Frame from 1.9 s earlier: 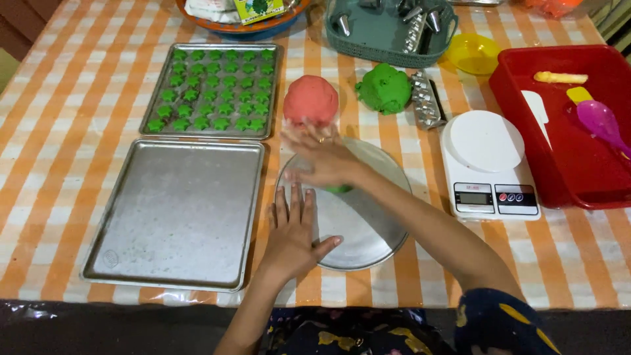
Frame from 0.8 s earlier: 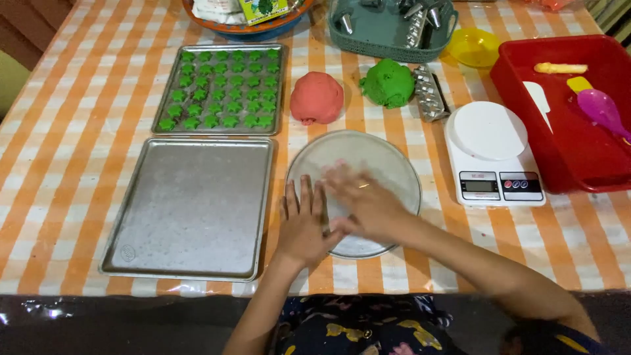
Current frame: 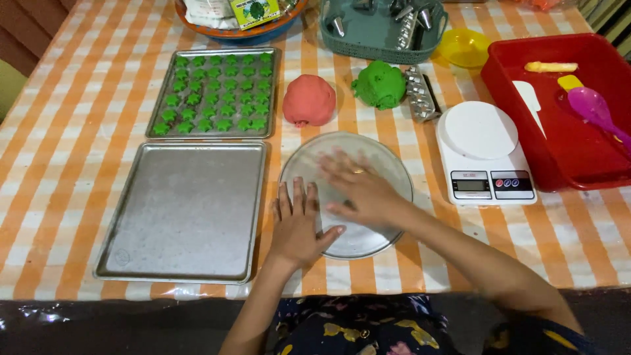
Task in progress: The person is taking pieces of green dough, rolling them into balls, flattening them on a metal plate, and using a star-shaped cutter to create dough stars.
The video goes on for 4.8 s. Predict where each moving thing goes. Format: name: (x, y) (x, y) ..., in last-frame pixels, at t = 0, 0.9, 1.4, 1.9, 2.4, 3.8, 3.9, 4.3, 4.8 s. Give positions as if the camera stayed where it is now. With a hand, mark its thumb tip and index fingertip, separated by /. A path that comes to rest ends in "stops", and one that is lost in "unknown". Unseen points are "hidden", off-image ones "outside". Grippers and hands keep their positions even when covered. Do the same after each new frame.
small piece of green dough: hidden hidden hidden (365, 173) hidden (363, 159) (354, 163) (352, 165) (350, 168)
right hand: (321, 205)/(314, 167) (347, 196)/(335, 178) (294, 170)/(291, 139) (352, 166)/(345, 134) (304, 195)/(295, 161) (334, 133)/(338, 103) (317, 138)/(317, 106) (312, 219)/(300, 188) (302, 149)/(308, 120)

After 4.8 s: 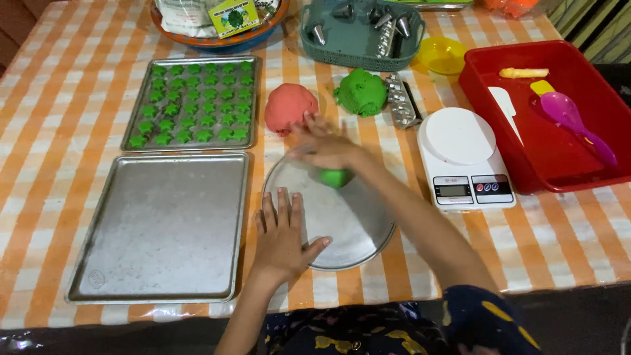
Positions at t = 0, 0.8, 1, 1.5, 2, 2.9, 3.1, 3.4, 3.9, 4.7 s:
small piece of green dough: (335, 176) (347, 171) (321, 186) (358, 179) hidden hidden hidden (344, 181) (333, 184) (316, 190)
right hand: (286, 159)/(291, 128) (313, 146)/(315, 120) (265, 178)/(261, 139) (348, 168)/(337, 148) (275, 203)/(270, 165) (274, 212)/(272, 169) (300, 225)/(296, 184) (335, 162)/(330, 148) (282, 222)/(275, 182) (278, 171)/(274, 149)

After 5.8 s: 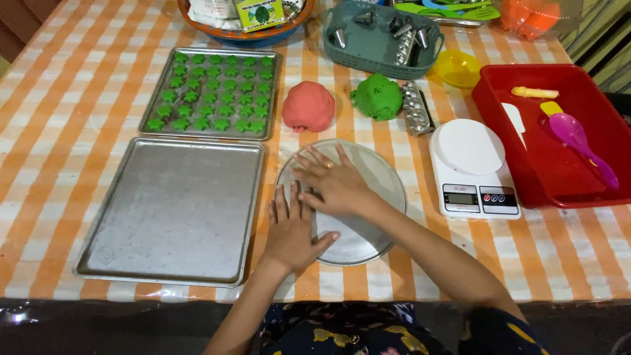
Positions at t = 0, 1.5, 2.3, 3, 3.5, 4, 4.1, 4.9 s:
small piece of green dough: hidden (353, 195) hidden hidden (355, 178) (354, 183) (354, 184) (354, 192)
left hand: (339, 234)/(308, 192) (369, 216)/(358, 169) (353, 176)/(358, 174) (369, 189)/(374, 178) (363, 159)/(359, 164) (370, 183)/(370, 172) (366, 185)/(367, 175) (352, 154)/(361, 143)
right hand: (301, 197)/(292, 173) (370, 156)/(359, 144) (387, 137)/(360, 143) (389, 136)/(364, 141) (392, 138)/(367, 141) (389, 137)/(367, 141) (391, 137)/(368, 141) (539, 168)/(522, 155)

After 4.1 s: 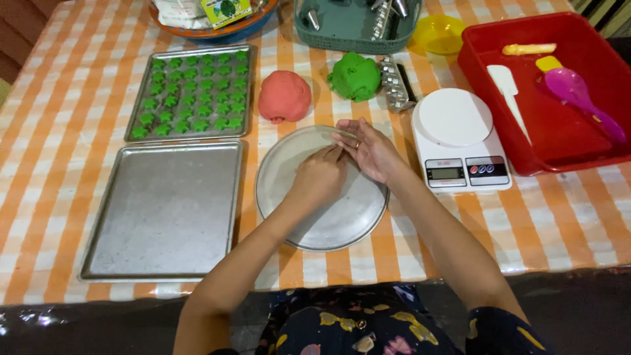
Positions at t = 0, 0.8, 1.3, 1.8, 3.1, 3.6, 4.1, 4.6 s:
small piece of green dough: (321, 169) (317, 179) (317, 179) (317, 179) (320, 184) (320, 174) (318, 164) (317, 155)
steel rolling pin: hidden hidden (518, 93) (386, 121) (327, 190) (326, 174) (324, 156) (323, 144)
left hand: (343, 169)/(345, 158) (313, 140)/(323, 128) (265, 174)/(276, 165) (282, 179)/(274, 149) (299, 212)/(302, 183) (310, 182)/(294, 158) (301, 135)/(294, 116) (291, 104)/(279, 88)
right hand: (362, 117)/(340, 123) (526, 130)/(510, 118) (528, 116)/(534, 126) (422, 158)/(426, 141) (352, 196)/(345, 173) (339, 169)/(338, 144) (325, 135)/(330, 111) (333, 113)/(337, 109)

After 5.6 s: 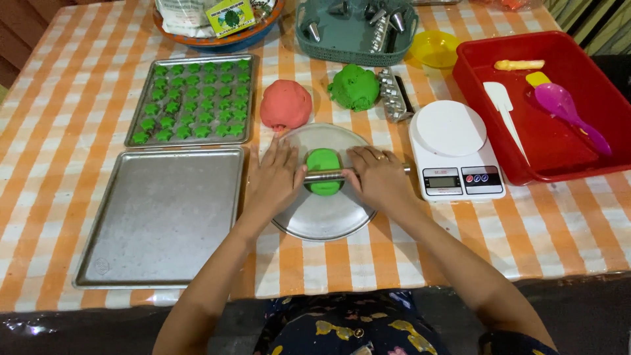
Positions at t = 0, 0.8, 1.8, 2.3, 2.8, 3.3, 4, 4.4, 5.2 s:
small piece of green dough: (323, 172) (325, 175) (326, 174) (339, 118) (329, 161) (327, 160) (325, 161) (326, 162) (328, 167)
steel rolling pin: (329, 176) (334, 201) (323, 226) (322, 227) (325, 213) (327, 145) (325, 147) (326, 157) (329, 178)
left hand: (305, 165)/(297, 148) (308, 225)/(298, 194) (333, 158)/(337, 150) (330, 130)/(341, 117) (322, 167)/(326, 152) (304, 130)/(306, 126) (309, 109)/(312, 98) (313, 133)/(307, 117) (321, 182)/(307, 155)
right hand: (345, 171)/(350, 153) (370, 214)/(358, 190) (361, 222)/(350, 209) (360, 224)/(349, 210) (374, 216)/(360, 198) (360, 150)/(351, 138) (338, 111)/(345, 91) (336, 129)/(343, 109) (349, 180)/(349, 153)

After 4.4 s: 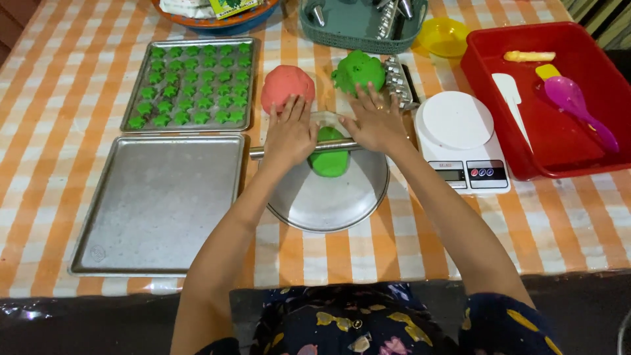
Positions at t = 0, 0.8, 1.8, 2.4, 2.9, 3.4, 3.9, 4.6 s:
steel rolling pin: (329, 147) (332, 169) (334, 183) (330, 154) (329, 131) (326, 133) (327, 152) (330, 176)
left hand: (317, 121)/(310, 105) (324, 172)/(310, 145) (328, 207)/(312, 171) (322, 132)/(317, 109) (311, 83)/(305, 57) (299, 101)/(300, 71) (312, 132)/(308, 112) (314, 185)/(304, 157)
right hand: (341, 118)/(348, 98) (352, 171)/(354, 144) (362, 191)/(355, 165) (349, 132)/(347, 98) (353, 80)/(358, 53) (348, 90)/(353, 69) (349, 129)/(354, 110) (362, 178)/(359, 158)

